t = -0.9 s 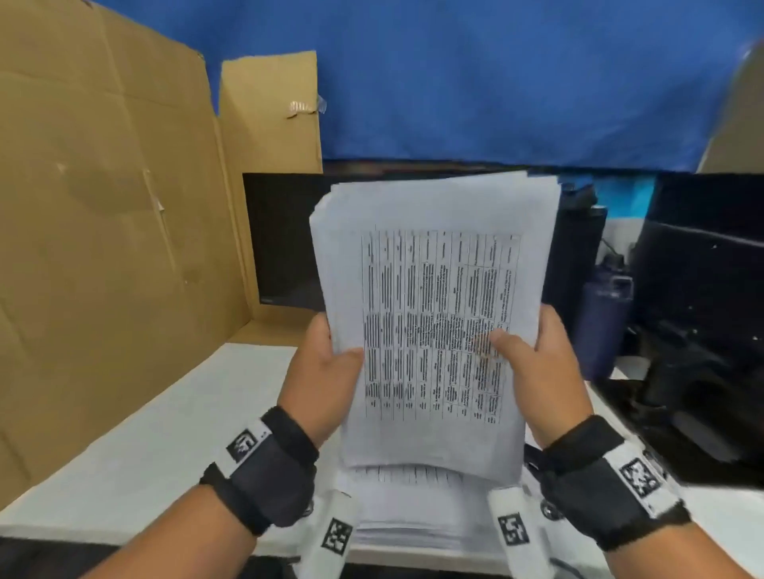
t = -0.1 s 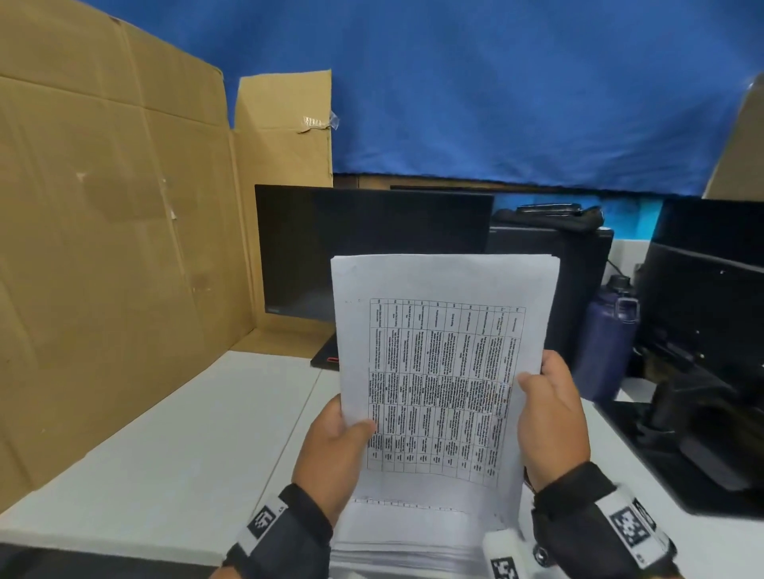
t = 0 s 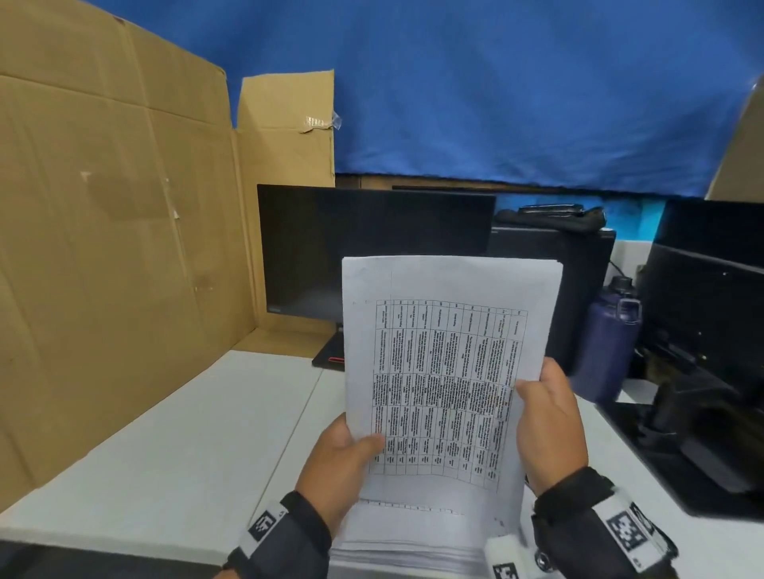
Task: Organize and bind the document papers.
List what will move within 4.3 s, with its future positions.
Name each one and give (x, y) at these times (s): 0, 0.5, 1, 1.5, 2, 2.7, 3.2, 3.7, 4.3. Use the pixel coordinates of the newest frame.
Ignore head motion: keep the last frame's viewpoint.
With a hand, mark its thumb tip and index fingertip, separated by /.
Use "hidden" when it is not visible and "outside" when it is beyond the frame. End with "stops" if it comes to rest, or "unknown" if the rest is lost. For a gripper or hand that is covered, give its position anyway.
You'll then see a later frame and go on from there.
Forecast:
sheaf of printed papers: (444, 384) (445, 341) (426, 363) (428, 352) (435, 374) (434, 377) (426, 377) stops
left hand: (380, 436)/(389, 417) (362, 340)/(360, 351) (319, 290)/(300, 269) (350, 362)/(364, 347) (367, 416)/(378, 394) (371, 440)/(383, 426) (363, 458)/(376, 440) (364, 444)/(370, 427) (352, 339)/(366, 318)
right hand: (522, 382)/(502, 366) (472, 346)/(459, 288) (501, 317)/(501, 332) (489, 365)/(487, 353) (497, 387)/(486, 374) (501, 387)/(488, 373) (488, 398)/(474, 387) (490, 404)/(476, 394) (501, 367)/(498, 360)

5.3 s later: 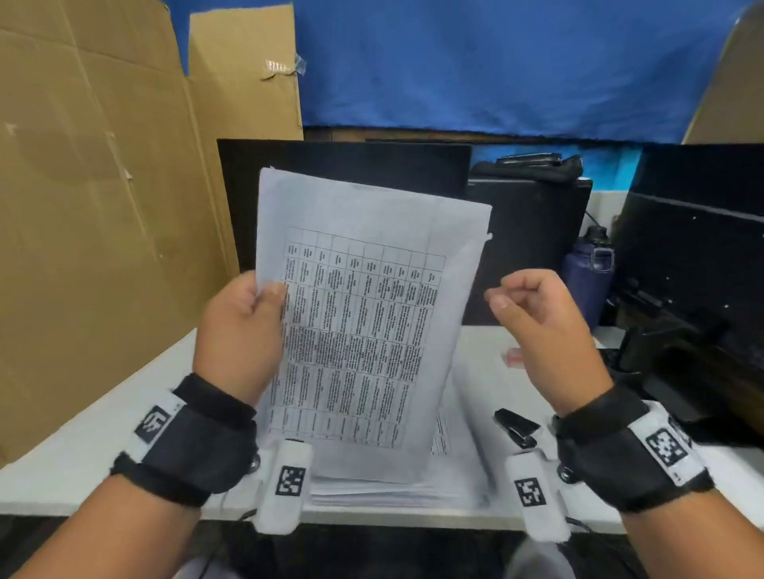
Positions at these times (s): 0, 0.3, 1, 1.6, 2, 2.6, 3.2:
sheaf of printed papers: (361, 328) (321, 418) (398, 480) (414, 497) (447, 514) (385, 399) (395, 417)
black stapler with orange tab: hidden (592, 463) (530, 339) (515, 369) (534, 365) (577, 441) (563, 457)
left hand: (278, 280)/(296, 292) (256, 335)/(272, 350) (354, 417)/(346, 445) (382, 436)/(370, 465) (413, 459)/(403, 487) (337, 350)/(331, 353) (357, 411)/(348, 390)
right hand: (494, 297)/(500, 288) (532, 416)/(564, 405) (547, 298)/(497, 316) (492, 334)/(484, 355) (501, 329)/(501, 372) (549, 419)/(566, 432) (543, 428)/(559, 439)

